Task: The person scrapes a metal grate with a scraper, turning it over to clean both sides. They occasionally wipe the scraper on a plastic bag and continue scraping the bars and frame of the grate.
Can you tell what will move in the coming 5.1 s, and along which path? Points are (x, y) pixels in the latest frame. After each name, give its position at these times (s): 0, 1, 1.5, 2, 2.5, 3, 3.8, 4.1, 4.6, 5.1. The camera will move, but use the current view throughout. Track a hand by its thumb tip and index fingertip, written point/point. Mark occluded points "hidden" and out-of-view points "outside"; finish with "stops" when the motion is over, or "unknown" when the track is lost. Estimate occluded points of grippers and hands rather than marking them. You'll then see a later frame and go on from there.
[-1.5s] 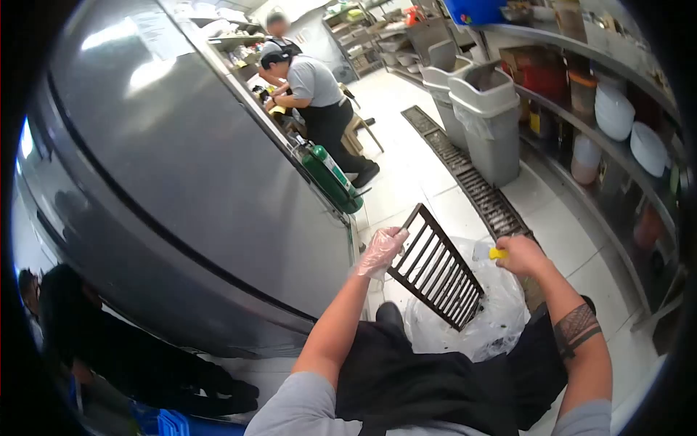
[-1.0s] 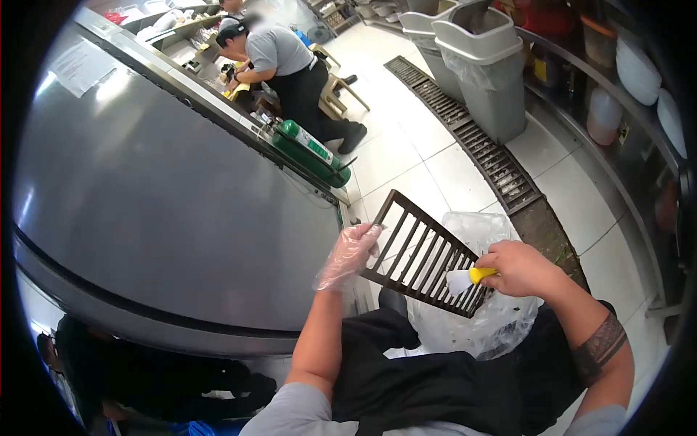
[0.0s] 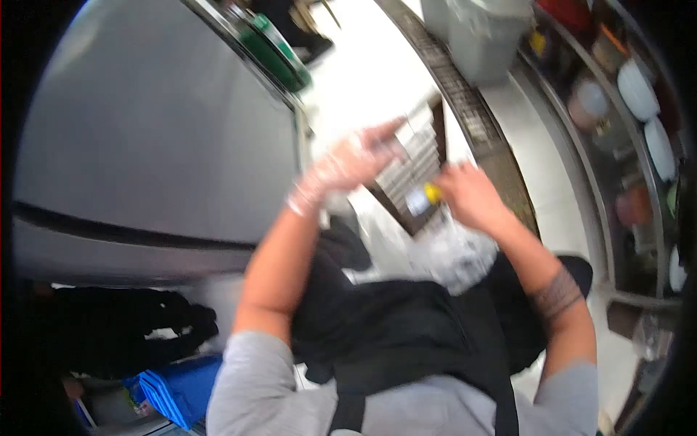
dark metal drain grate: (412, 166) (418, 172) (406, 169) (378, 171) (381, 156) (373, 152) (370, 160) (372, 164) (378, 162) (385, 150)
yellow-handled scraper: (428, 195) (454, 235) (464, 238) (461, 244) (440, 211) (380, 174) (450, 201) (455, 207) stops
left hand: (406, 153)/(400, 122) (420, 138)/(420, 121) (400, 152)/(411, 130) (378, 141)/(386, 134) (377, 119)/(369, 117) (373, 137)/(379, 115) (361, 131)/(363, 106) (358, 149)/(371, 110) (368, 149)/(371, 105) (368, 135)/(384, 92)
right hand: (452, 196)/(440, 185) (474, 236)/(467, 229) (481, 240)/(476, 230) (476, 247)/(474, 234) (455, 218)/(449, 207) (403, 173)/(395, 167) (463, 204)/(463, 194) (468, 211)/(471, 202) (472, 215)/(476, 206) (474, 211)/(478, 201)

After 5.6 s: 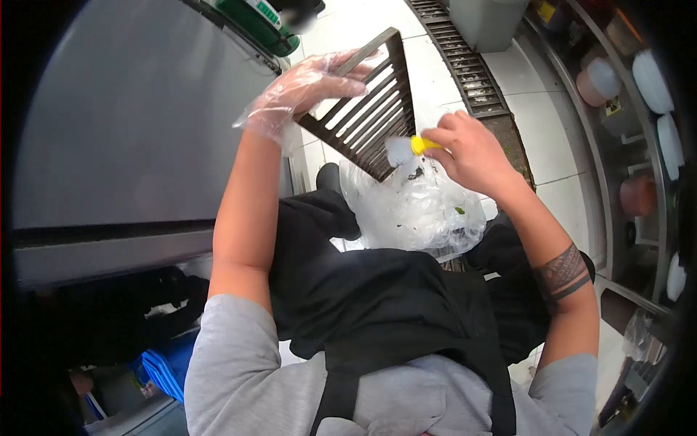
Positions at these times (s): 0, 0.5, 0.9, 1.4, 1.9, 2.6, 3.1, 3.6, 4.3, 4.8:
dark metal drain grate: (365, 109) (352, 122) (362, 116) (360, 125) (363, 123) (364, 113) (364, 111) (361, 109) (362, 116) (361, 118)
yellow-handled scraper: (415, 146) (370, 120) (404, 141) (407, 102) (411, 90) (407, 84) (401, 83) (401, 80) (409, 76) (379, 181)
left hand: (363, 92)/(372, 58) (372, 86)/(375, 63) (362, 87)/(362, 60) (350, 103)/(372, 62) (350, 99)/(373, 61) (338, 88)/(351, 52) (346, 90)/(357, 55) (335, 90)/(350, 52) (344, 90)/(359, 54) (339, 82)/(348, 47)
right hand: (433, 153)/(432, 140) (397, 131)/(390, 123) (417, 149)/(425, 141) (410, 121)/(418, 103) (425, 103)/(429, 96) (418, 101)/(413, 81) (416, 96)/(422, 93) (415, 96)/(415, 84) (415, 99)/(420, 79) (379, 185)/(383, 184)

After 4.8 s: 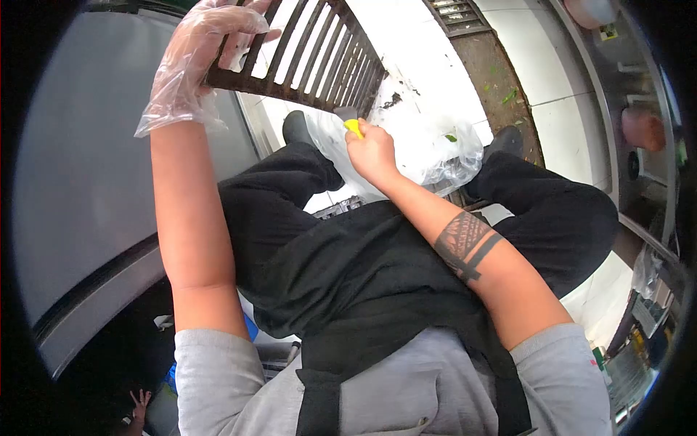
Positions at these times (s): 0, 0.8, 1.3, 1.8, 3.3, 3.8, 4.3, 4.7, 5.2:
dark metal drain grate: (305, 52) (337, 47) (333, 48) (342, 44) (339, 32) (302, 63) (298, 59) (302, 53) (304, 51)
yellow-handled scraper: (352, 123) (361, 99) (374, 70) (390, 91) (382, 67) (357, 58) (350, 54) (352, 58) (348, 52)
left hand: (258, 13)/outside outside (287, 23)/outside (286, 18)/outside (282, 16)/outside (229, 73)/(226, 13) (239, 77)/(229, 17) (248, 75)/(236, 17) (254, 65)/(236, 14)
right hand: (352, 129)/(357, 125) (366, 105)/(369, 101) (374, 85)/(375, 85) (385, 108)/(391, 105) (374, 73)/(385, 67) (358, 62)/(352, 71) (351, 59)/(351, 62) (353, 61)/(352, 61) (350, 58)/(353, 53)

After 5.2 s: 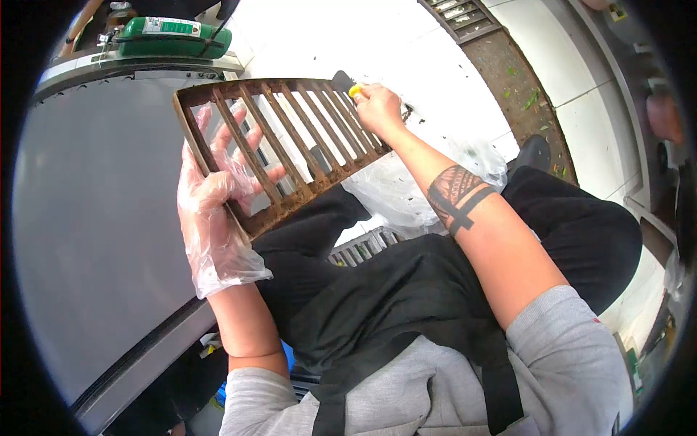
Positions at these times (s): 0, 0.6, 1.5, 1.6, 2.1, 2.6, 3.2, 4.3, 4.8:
dark metal drain grate: (289, 140) (297, 132) (302, 131) (304, 131) (294, 133) (294, 135) (297, 132) (288, 132) (273, 137)
yellow-handled scraper: (353, 89) (353, 89) (366, 90) (367, 85) (354, 88) (350, 87) (354, 75) (367, 88) (357, 98)
left hand: (240, 179)/(214, 107) (247, 175)/(215, 104) (232, 179)/(218, 102) (234, 180)/(218, 102) (236, 183)/(218, 108) (240, 181)/(222, 112) (236, 177)/(220, 111) (228, 154)/(218, 111) (231, 168)/(216, 109)
right hand: (355, 96)/(358, 89) (354, 93)/(351, 88) (371, 93)/(367, 87) (372, 92)/(370, 85) (360, 94)/(365, 99) (352, 92)/(356, 89) (361, 83)/(355, 76) (378, 96)/(376, 89) (358, 99)/(366, 92)

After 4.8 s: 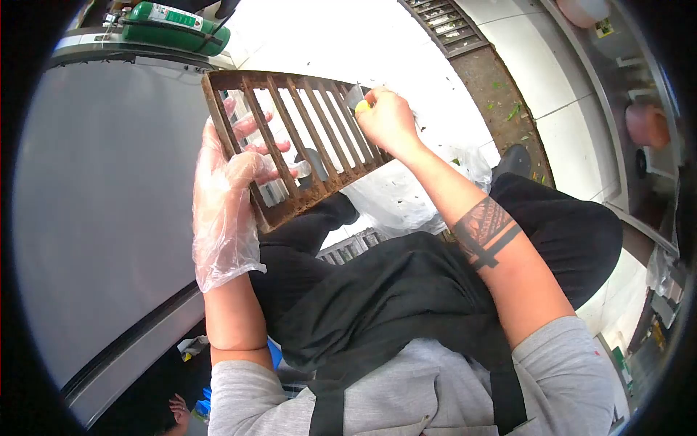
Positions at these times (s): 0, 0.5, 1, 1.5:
dark metal drain grate: (300, 133) (301, 138) (302, 141) (313, 152)
yellow-handled scraper: (360, 105) (386, 147) (388, 160) (377, 138)
left hand: (260, 159)/(239, 101) (253, 113)/(242, 98) (255, 114)/(250, 102) (276, 125)/(262, 108)
right hand: (363, 106)/(369, 100) (388, 147)/(394, 144) (392, 157)/(393, 154) (386, 146)/(388, 144)

